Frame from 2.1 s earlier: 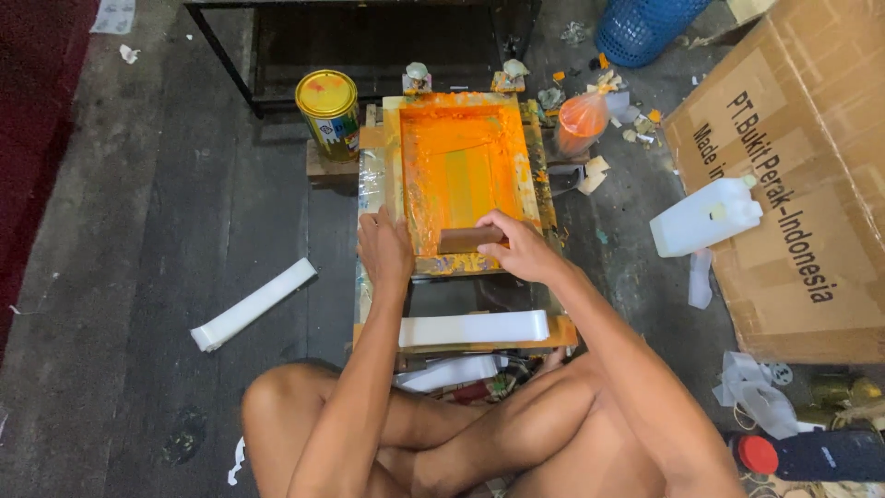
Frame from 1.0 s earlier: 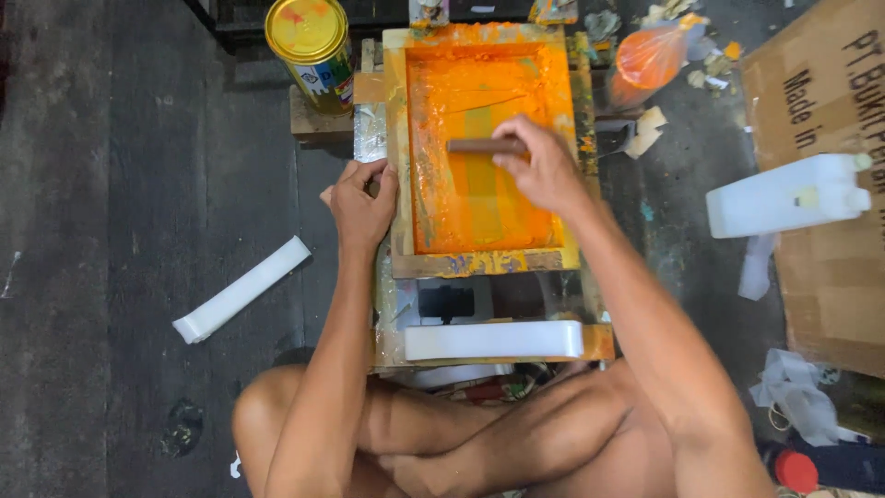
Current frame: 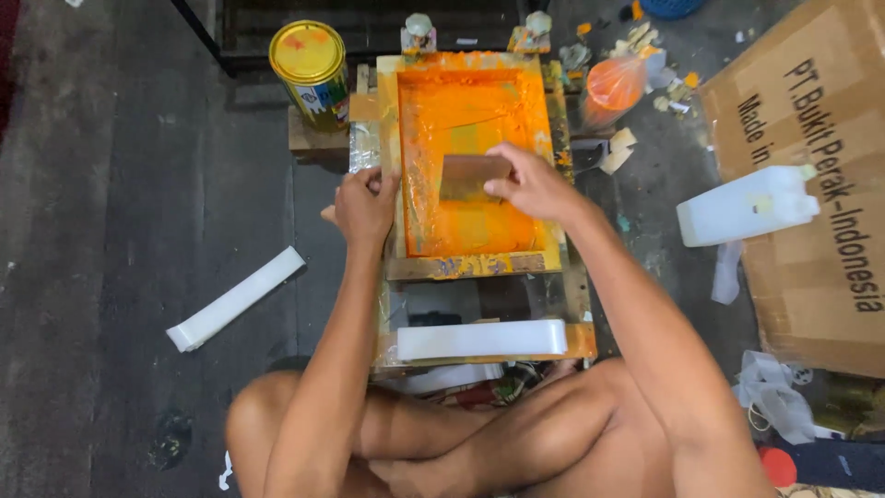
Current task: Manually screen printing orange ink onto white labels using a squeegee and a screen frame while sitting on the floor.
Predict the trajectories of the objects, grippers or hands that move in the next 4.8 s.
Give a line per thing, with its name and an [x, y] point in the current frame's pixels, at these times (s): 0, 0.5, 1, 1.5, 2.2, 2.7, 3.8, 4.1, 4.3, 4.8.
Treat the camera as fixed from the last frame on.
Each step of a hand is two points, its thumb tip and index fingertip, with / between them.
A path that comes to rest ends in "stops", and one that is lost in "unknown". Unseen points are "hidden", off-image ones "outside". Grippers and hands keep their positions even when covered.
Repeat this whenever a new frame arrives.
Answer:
brown wooden squeegee: [476, 177] [475, 145] [481, 232] [480, 199] [480, 155] [485, 239] [482, 144] [485, 200] [490, 235] [484, 225]
left hand: [397, 172]/[384, 174] [395, 152]/[382, 161] [394, 183]/[377, 174] [397, 183]/[383, 185] [403, 160]/[386, 167] [395, 190]/[382, 187] [400, 166]/[389, 182] [401, 177]/[386, 178] [398, 196]/[385, 194] [400, 201]/[385, 192]
right hand: [491, 188]/[483, 163] [483, 155]/[480, 137] [495, 242]/[490, 221] [496, 210]/[493, 180] [488, 165]/[490, 145] [501, 249]/[499, 229] [496, 159]/[496, 139] [496, 210]/[496, 192] [504, 246]/[501, 227] [497, 232]/[494, 204]

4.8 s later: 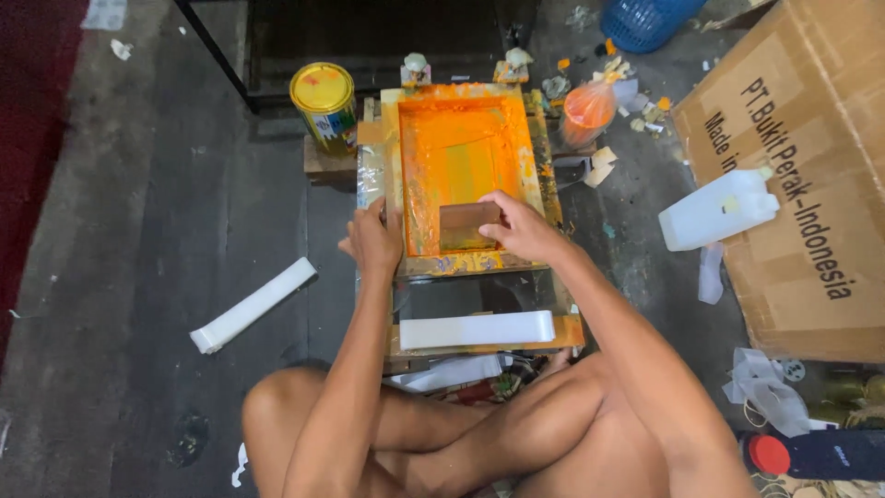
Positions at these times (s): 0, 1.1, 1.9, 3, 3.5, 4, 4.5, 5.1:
brown wooden squeegee: [470, 225] [474, 213] [466, 196] [474, 239] [467, 212] [466, 148] [474, 225] [473, 225]
left hand: [397, 208]/[384, 203] [399, 208]/[387, 207] [396, 202]/[382, 192] [400, 221]/[384, 213] [400, 212]/[382, 204] [393, 178]/[383, 174] [401, 213]/[385, 206] [401, 220]/[388, 210]
right hand: [482, 231]/[478, 208] [484, 224]/[482, 209] [479, 205]/[477, 181] [488, 239]/[483, 223] [479, 219]/[475, 190] [479, 166]/[477, 148] [483, 235]/[481, 217] [485, 229]/[481, 201]

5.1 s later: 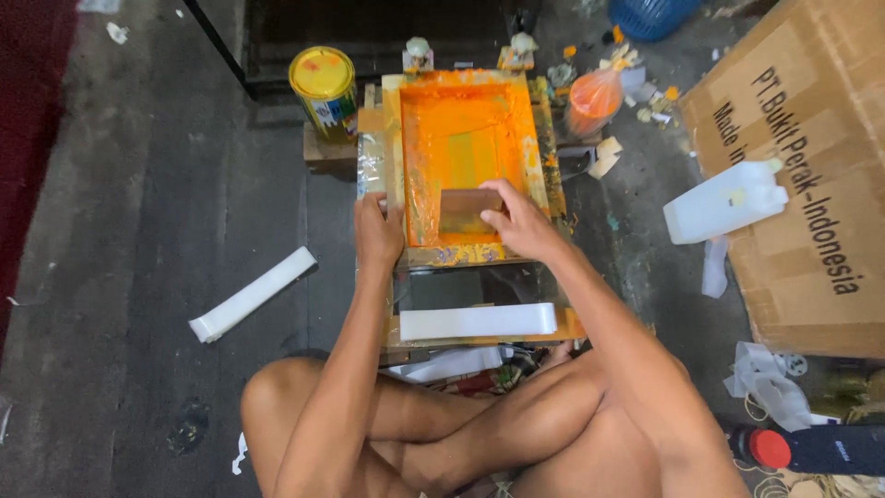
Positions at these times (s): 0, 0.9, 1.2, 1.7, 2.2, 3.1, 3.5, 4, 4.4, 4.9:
brown wooden squeegee: [470, 212] [470, 189] [475, 229] [485, 218] [540, 195] stops
wooden screen frame with orange ink: [465, 166] [465, 166] [461, 166] [468, 167] [465, 162] [473, 127] [478, 120] [471, 126] [460, 159] [471, 152]
translucent white label strip: hidden hidden hidden hidden hidden [472, 223] [475, 217] [465, 253] [502, 272] [375, 265]
left hand: [399, 208]/[386, 199] [402, 183]/[386, 180] [401, 211]/[385, 210] [402, 234]/[392, 224] [399, 228]/[392, 221] [397, 198]/[375, 175] [401, 188]/[378, 167] [402, 205]/[379, 185] [400, 260]/[385, 238] [321, 214]/[354, 210]
right hand: [484, 217]/[481, 188] [483, 193]/[477, 183] [491, 232]/[485, 220] [499, 231]/[495, 205] [538, 209]/[550, 205] [487, 282]/[483, 272] [483, 264]/[477, 249] [517, 280]/[510, 284] [545, 257]/[560, 220] [365, 235]/[363, 215]

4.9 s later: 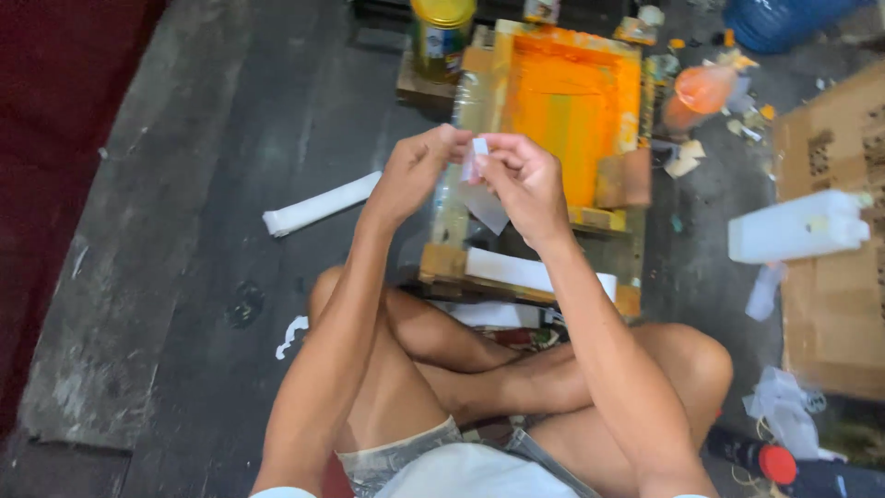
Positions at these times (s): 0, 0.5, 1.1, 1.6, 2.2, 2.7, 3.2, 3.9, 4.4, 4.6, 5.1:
translucent white label strip: [480, 191] [328, 196] [260, 200] [310, 197] [327, 186] [336, 198] [341, 190] hidden hidden hidden hidden
left hand: [448, 129]/[469, 137] [311, 146]/[307, 148] [224, 169]/[220, 183] [334, 193]/[320, 171] [286, 202]/[273, 198] [293, 210]/[279, 205] [319, 181]/[297, 169] [534, 282]/[540, 261] [537, 266]/[538, 267] [544, 255]/[544, 260] [561, 248]/[564, 249]
right hand: [478, 161]/[480, 143] [348, 211]/[352, 175] [321, 233]/[322, 216] [352, 194]/[340, 166] [383, 166]/[389, 151] [395, 179]/[393, 173] [401, 162]/[400, 157] [605, 277]/[610, 267] [593, 278]/[604, 261] [591, 277]/[599, 259] [627, 269]/[621, 262]

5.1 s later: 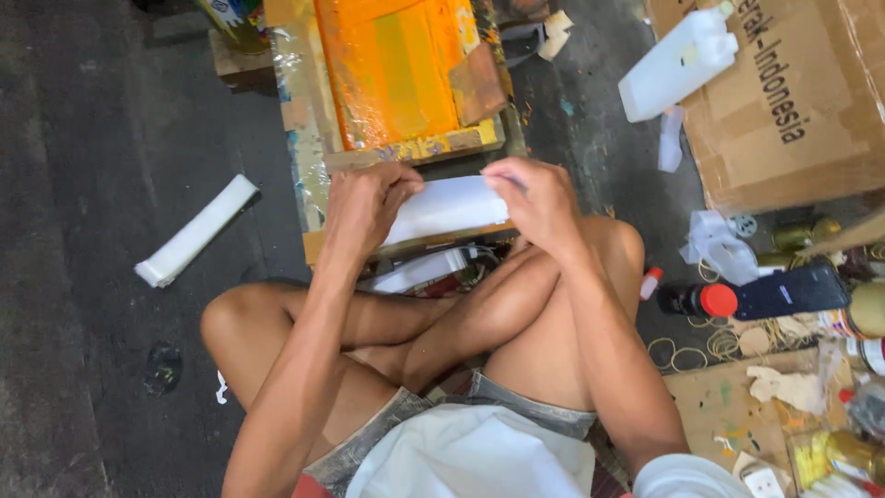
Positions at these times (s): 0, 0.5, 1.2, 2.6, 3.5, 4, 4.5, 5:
wooden screen frame with orange ink: [398, 62] [398, 62] [398, 62] [398, 62] [398, 62] [398, 62] [389, 25] outside
translucent white label strip: [445, 192] [458, 172] [452, 203] [447, 210] [441, 187] [435, 200] [424, 156] [398, 107]
left hand: [417, 189]/[421, 188] [344, 162]/[346, 144] [456, 213]/[469, 218] [459, 227]/[464, 224] [353, 206]/[364, 194] [339, 179]/[306, 148] [320, 135]/[292, 115] [279, 55]/[244, 31]
right hand: [493, 181]/[482, 177] [520, 166]/[518, 138] [482, 194]/[467, 183] [465, 216]/[470, 209] [527, 183]/[528, 174] [511, 215]/[496, 206] [455, 188]/[442, 182] [412, 187]/[415, 167]

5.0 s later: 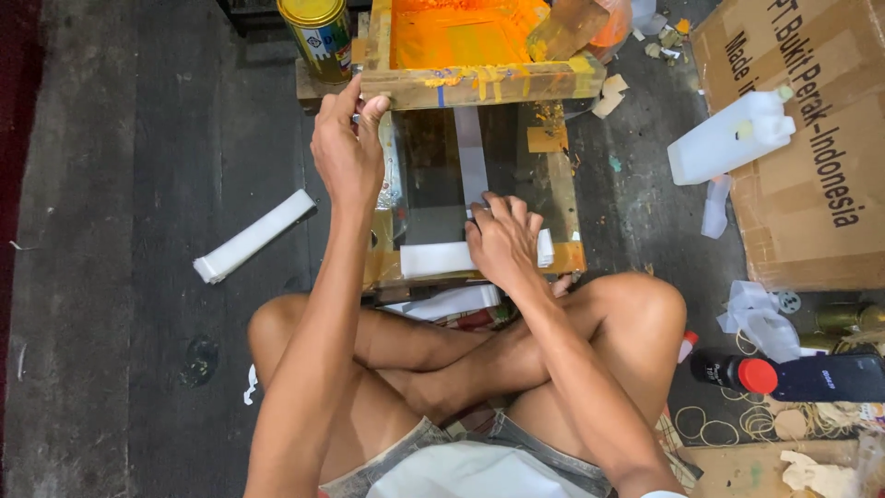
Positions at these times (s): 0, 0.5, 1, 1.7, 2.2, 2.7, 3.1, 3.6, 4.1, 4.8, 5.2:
wooden screen frame with orange ink: [473, 33] [469, 29] [470, 32] [469, 32] [467, 33] [467, 35] [469, 47] [468, 113] stops
left hand: [388, 99]/[361, 76] [385, 98]/[358, 77] [385, 99]/[359, 80] [385, 101]/[359, 81] [385, 103]/[357, 84] [385, 104]/[357, 85] [384, 114]/[363, 94] [401, 209]/[383, 188] [439, 289]/[438, 251] [422, 257]/[419, 254] [419, 260]/[423, 252]
right hand: [471, 226]/[475, 207] [464, 225]/[469, 204] [466, 220]/[470, 201] [466, 220]/[469, 203] [467, 220]/[467, 200] [466, 223]/[465, 204] [475, 226]/[471, 211] [506, 248]/[500, 234] [522, 283]/[512, 241] [522, 261]/[515, 250] [528, 252]/[518, 241]

